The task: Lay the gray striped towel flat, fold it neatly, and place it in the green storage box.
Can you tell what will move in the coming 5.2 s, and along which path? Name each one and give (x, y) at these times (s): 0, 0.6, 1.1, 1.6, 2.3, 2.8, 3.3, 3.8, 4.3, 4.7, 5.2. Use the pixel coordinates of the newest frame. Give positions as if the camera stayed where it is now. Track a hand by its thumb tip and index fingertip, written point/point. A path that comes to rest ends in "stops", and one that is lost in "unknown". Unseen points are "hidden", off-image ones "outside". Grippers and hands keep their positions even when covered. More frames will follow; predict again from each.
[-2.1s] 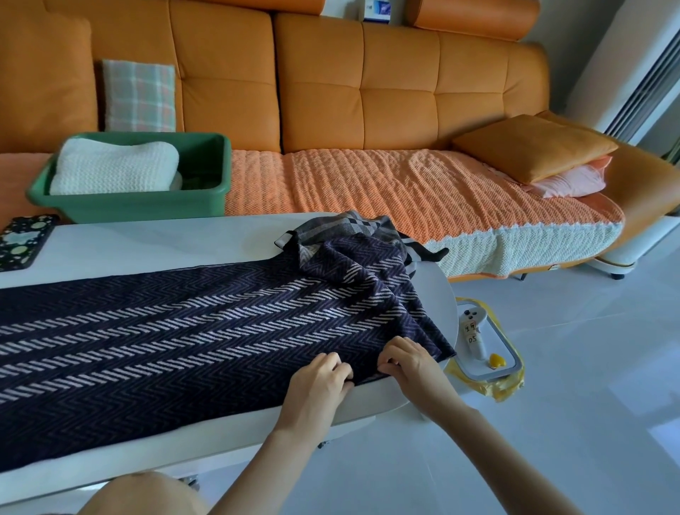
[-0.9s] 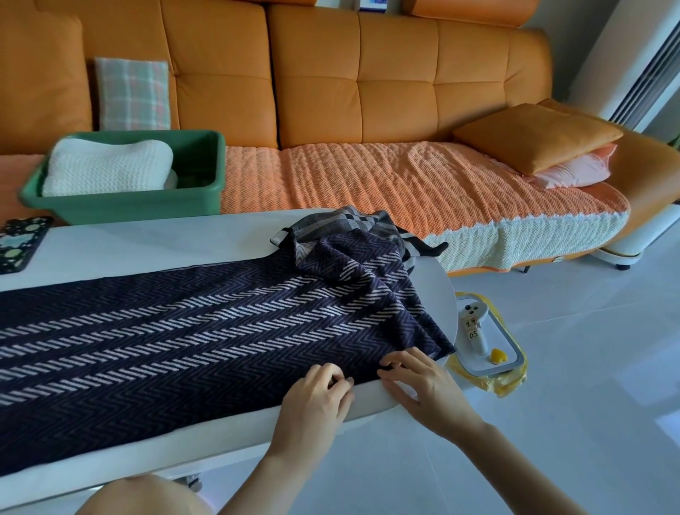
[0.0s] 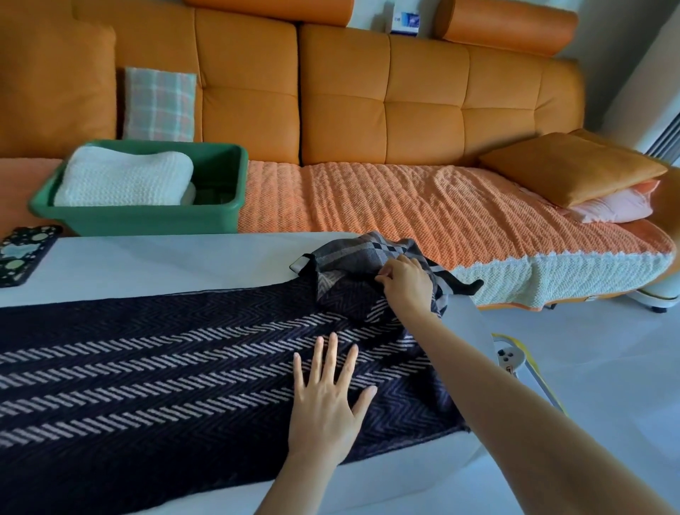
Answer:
dark gray striped towel: (223, 374) (236, 373) (247, 375) (255, 375) (260, 376) (260, 376) (260, 377) (253, 376) (245, 374) stops
left hand: (372, 384)/(350, 354) (371, 384)/(349, 351) (371, 385)/(350, 350) (371, 384)/(349, 348) (370, 384)/(349, 348) (370, 385)/(349, 348) (370, 385)/(349, 348) (372, 384)/(342, 343) (371, 383)/(343, 345) (371, 384)/(338, 345) (373, 388)/(341, 351)
right hand: (381, 272)/(383, 273) (432, 256)/(442, 279) (448, 303)/(452, 311) (464, 331)/(470, 345) (480, 360)/(495, 372) (490, 398)/(496, 400) (481, 383)/(494, 397) (405, 291)/(417, 268) (432, 258)/(443, 262) (359, 331)/(357, 293) (440, 308)/(457, 318)

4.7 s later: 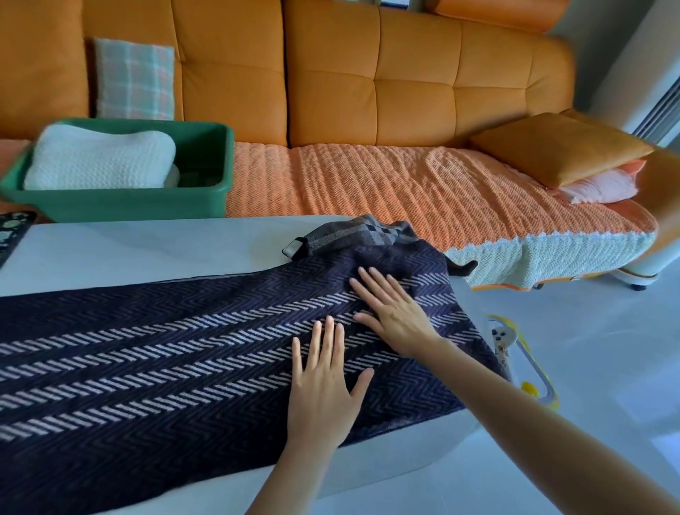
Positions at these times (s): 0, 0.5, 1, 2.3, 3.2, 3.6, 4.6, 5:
dark gray striped towel: (239, 361) (243, 359) (172, 379) (60, 402) outside outside outside outside
left hand: (369, 367)/(335, 329) (371, 370)/(337, 335) (291, 335)/(304, 321) (184, 425)/(178, 423) outside outside outside (149, 457)/(146, 410)
right hand: (356, 315)/(352, 277) (436, 289)/(453, 299) (352, 257)/(352, 242) (214, 291)/(189, 278) outside outside outside (87, 339)/(109, 295)

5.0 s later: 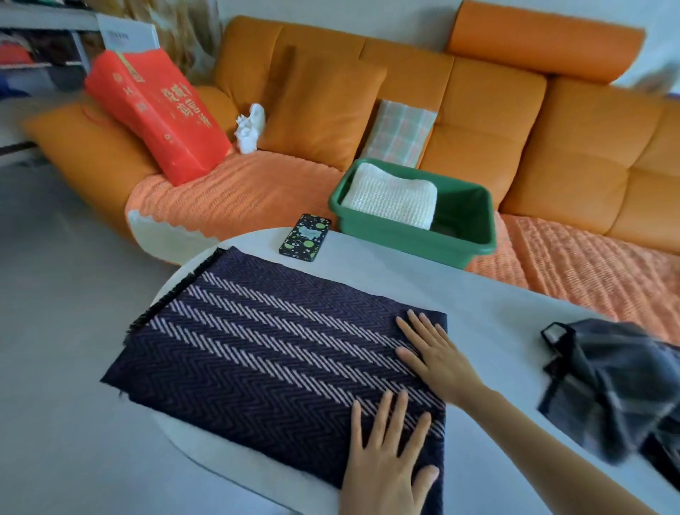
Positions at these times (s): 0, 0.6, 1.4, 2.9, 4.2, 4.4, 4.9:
dark gray striped towel: (297, 356) (305, 355) (362, 381) (294, 362) (319, 374) (334, 384) (354, 359)
left hand: (431, 485)/(416, 433) outside/(427, 442) (498, 453)/(509, 445) (290, 381)/(273, 376) (270, 467)/(270, 433) (263, 475)/(273, 456) (296, 343)/(301, 330)
right hand: (405, 351)/(399, 314) (438, 335)/(448, 346) (515, 301)/(528, 287) (304, 311)/(310, 279) (396, 451)/(387, 438) (415, 470)/(406, 460) (427, 347)/(418, 352)

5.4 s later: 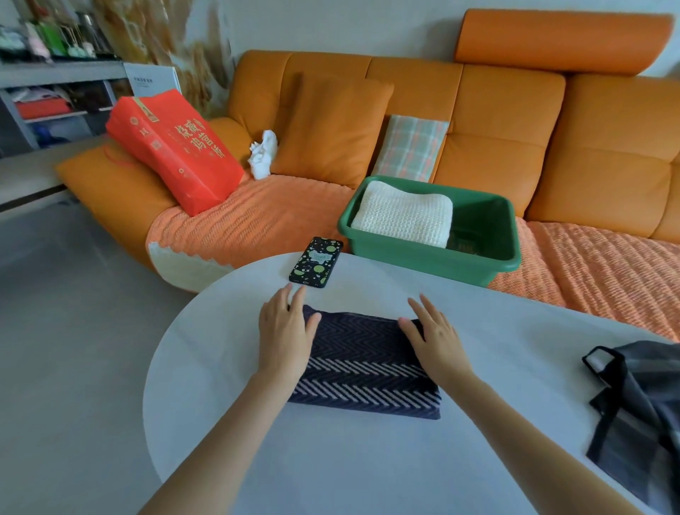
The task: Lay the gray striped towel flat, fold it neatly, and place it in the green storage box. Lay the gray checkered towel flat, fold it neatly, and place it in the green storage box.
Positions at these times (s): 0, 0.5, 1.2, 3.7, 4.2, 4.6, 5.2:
dark gray striped towel: (363, 363) (354, 403) (350, 452) (470, 240) stops
gray checkered towel: (640, 414) (640, 414) (640, 414) outside (673, 481) (597, 448) (522, 467)
left hand: (315, 310)/(300, 288) (320, 374)/(308, 365) (328, 469)/(311, 407) (517, 465)/(546, 455) outside (361, 414)/(364, 409) (252, 432)/(260, 435)
right hand: (404, 318)/(409, 298) (405, 404)/(409, 390) (385, 450)/(387, 422) outside outside (546, 438)/(552, 387) (408, 382)/(406, 353)

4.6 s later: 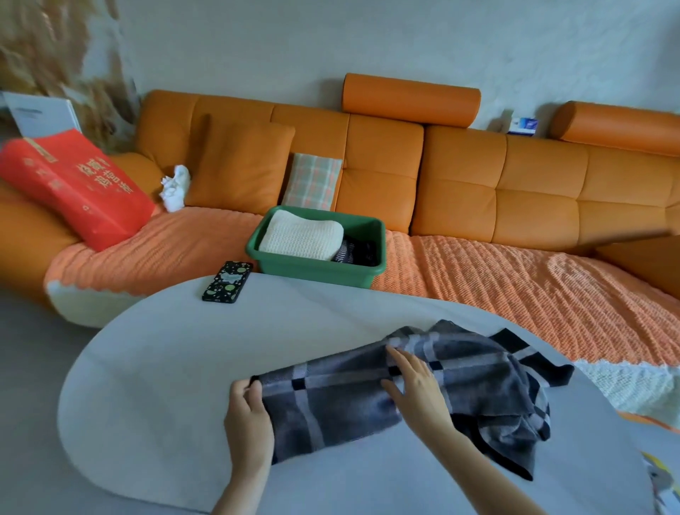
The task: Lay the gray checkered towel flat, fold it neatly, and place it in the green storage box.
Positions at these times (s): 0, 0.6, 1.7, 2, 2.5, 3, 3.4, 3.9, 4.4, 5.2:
gray checkered towel: (425, 382) (369, 407) (252, 412) (239, 413) (224, 393) (234, 381) (255, 389) (301, 397) (306, 399) (340, 406)
left hand: (254, 382)/(258, 381) (166, 416)/(174, 418) (104, 429)/(101, 434) (90, 444)/(86, 443) (75, 400)/(62, 385) (110, 394)/(99, 378) (166, 388)/(169, 394) (274, 441)/(260, 416) (325, 454)/(322, 402) (394, 390)/(387, 382)
right hand: (383, 376)/(387, 344) (296, 360)/(296, 340) (192, 351)/(203, 345) (195, 329)/(191, 333) (146, 337)/(157, 313) (130, 353)/(148, 322) (199, 357)/(210, 323) (327, 369)/(337, 341) (439, 393)/(447, 370) (404, 439)/(400, 440)

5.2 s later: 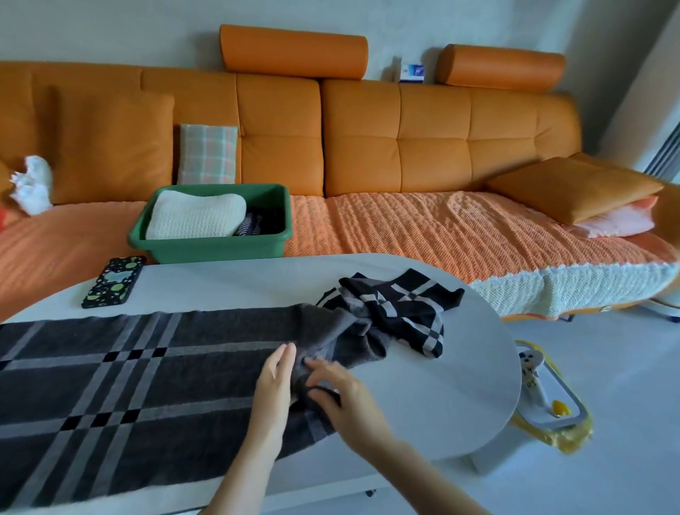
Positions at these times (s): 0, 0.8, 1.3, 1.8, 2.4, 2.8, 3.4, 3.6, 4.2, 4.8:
gray checkered towel: (234, 377) (254, 368) (285, 371) (287, 371) (297, 374) (299, 375) (302, 378) (302, 377) (298, 376) (304, 377)
left hand: (295, 347)/(294, 341) (254, 339)/(259, 340) (317, 357)/(311, 348) (307, 385)/(290, 381) (312, 392)/(289, 372) (314, 393)/(291, 368) (319, 394)/(297, 381) (320, 396)/(299, 380) (320, 396)/(300, 377) (321, 399)/(300, 373)
right hand: (311, 389)/(308, 391) (372, 320)/(369, 320) (460, 355)/(450, 338) (395, 349)/(385, 319) (342, 330)/(342, 309) (357, 320)/(363, 295) (409, 414)/(413, 385) (409, 397)/(411, 357) (317, 328)/(324, 304) (409, 380)/(410, 342)

